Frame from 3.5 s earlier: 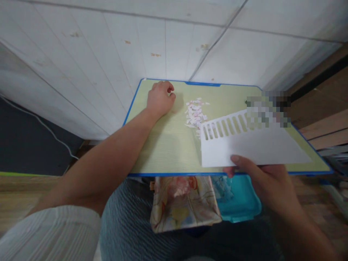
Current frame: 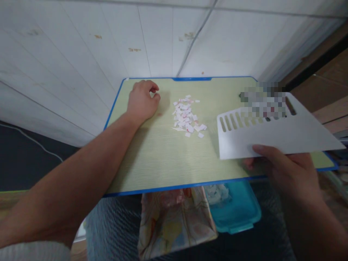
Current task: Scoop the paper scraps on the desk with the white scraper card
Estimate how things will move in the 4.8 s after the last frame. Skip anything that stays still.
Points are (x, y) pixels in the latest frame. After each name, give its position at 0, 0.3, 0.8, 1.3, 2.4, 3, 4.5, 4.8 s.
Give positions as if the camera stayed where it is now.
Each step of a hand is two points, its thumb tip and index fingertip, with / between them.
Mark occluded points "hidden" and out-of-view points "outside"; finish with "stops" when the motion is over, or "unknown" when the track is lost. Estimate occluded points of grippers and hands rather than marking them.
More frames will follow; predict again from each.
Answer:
white slotted scraper card: (269, 130) (247, 108) (247, 105) (250, 105) (246, 104) (245, 108) (236, 101) (237, 105)
right hand: (250, 143)/(254, 157) (225, 125)/(226, 137) (225, 124)/(228, 137) (227, 122)/(229, 130) (223, 121)/(224, 135) (224, 126)/(229, 136) (215, 119)/(220, 133) (218, 120)/(221, 130)

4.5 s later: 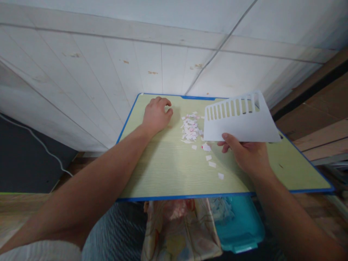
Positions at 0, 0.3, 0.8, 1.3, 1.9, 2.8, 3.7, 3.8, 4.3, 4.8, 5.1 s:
white slotted scraper card: (239, 122) (240, 125) (246, 122) (235, 130) (240, 127) (244, 122) (237, 124) (232, 125) (231, 124) (226, 121) (225, 118)
right hand: (221, 135)/(225, 148) (223, 136)/(226, 146) (227, 136)/(229, 144) (224, 142)/(230, 149) (227, 140)/(232, 147) (226, 134)/(228, 142) (222, 138)/(227, 149) (217, 141)/(223, 156) (216, 137)/(220, 149) (214, 133)/(216, 143) (213, 130)/(217, 141)

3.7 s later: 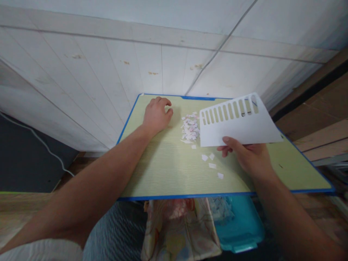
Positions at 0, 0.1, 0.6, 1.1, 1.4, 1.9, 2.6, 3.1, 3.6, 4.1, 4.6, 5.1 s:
white slotted scraper card: (237, 124) (231, 125) (230, 124) (225, 121) (225, 118) (223, 124) (222, 115) (222, 116) (221, 118) (214, 125) (203, 127) (253, 140)
right hand: (221, 138)/(226, 149) (216, 141)/(222, 156) (215, 137)/(219, 149) (213, 133)/(216, 143) (212, 130)/(216, 141) (213, 134)/(218, 143) (209, 129)/(215, 138) (210, 130)/(216, 136) (210, 133)/(216, 138) (210, 137)/(217, 141) (195, 143)/(199, 148) (236, 150)/(242, 163)

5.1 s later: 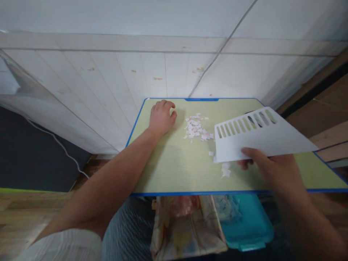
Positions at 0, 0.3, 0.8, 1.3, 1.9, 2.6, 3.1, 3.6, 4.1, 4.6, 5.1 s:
white slotted scraper card: (257, 138) (256, 142) (255, 135) (260, 139) (275, 155) (286, 164) (288, 160) (279, 163) (251, 137) (249, 144) (252, 152)
left hand: (172, 112)/(174, 109) (173, 116)/(172, 112) (169, 143)/(163, 135) stops
right hand: (240, 149)/(247, 161) (238, 150)/(241, 156) (242, 145)/(244, 145) (246, 143)/(246, 142) (263, 162)/(261, 162) (276, 172)/(276, 163) (273, 167)/(269, 166) (270, 171)/(269, 166) (237, 144)/(236, 146) (237, 151)/(241, 153) (249, 164)/(248, 156)

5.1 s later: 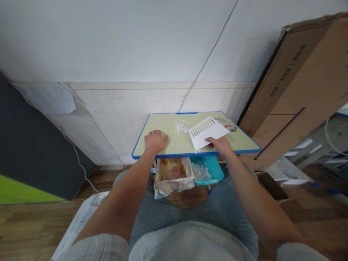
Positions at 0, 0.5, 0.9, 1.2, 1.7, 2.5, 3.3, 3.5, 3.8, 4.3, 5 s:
white slotted scraper card: (207, 133) (207, 133) (209, 132) (210, 131) (209, 132) (209, 133) (211, 133) (214, 131) (214, 131) (195, 117) (209, 107)
left hand: (165, 136)/(161, 134) (166, 136)/(161, 134) (166, 136)/(161, 134) (166, 136)/(161, 134) (165, 136)/(161, 134) (165, 136)/(160, 134) (165, 136)/(160, 134) (166, 136)/(160, 134) (166, 137)/(162, 135) (156, 123)/(156, 122) (168, 116)/(169, 114)
right hand: (205, 139)/(207, 137) (205, 139)/(207, 136) (208, 137)/(210, 136) (207, 137)/(210, 136) (206, 137)/(209, 137) (208, 138)/(210, 136) (210, 137)/(212, 134) (211, 136)/(213, 135) (210, 131)/(212, 132) (190, 122)/(191, 123) (202, 114)/(205, 116)

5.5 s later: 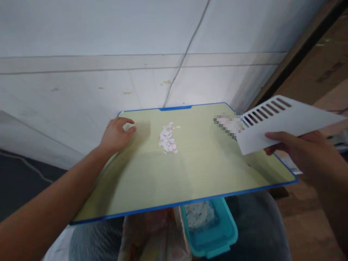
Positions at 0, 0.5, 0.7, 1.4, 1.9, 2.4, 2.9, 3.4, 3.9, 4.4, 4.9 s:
white slotted scraper card: (280, 125) (190, 107) (192, 111) (194, 116) (192, 111) (204, 111) (189, 126) (187, 127) (188, 129) (185, 136) (185, 130)
pile of paper scraps: (168, 139) (168, 139) (168, 139) (168, 139) (168, 139) (168, 139) (164, 144) (165, 144) (164, 145) (167, 140) (164, 144)
left hand: (134, 126)/(135, 124) (141, 124)/(141, 120) (146, 123)/(146, 119) (148, 123)/(146, 120) stops
right hand: (259, 134)/(265, 132) (183, 115)/(185, 120) (182, 116)/(186, 122) (188, 129)/(193, 134) (179, 120)/(181, 129) (193, 121)/(194, 128) (177, 143)/(186, 154) (176, 143)/(186, 153) (178, 146)/(187, 154) (180, 154)/(187, 159) (178, 146)/(187, 156)

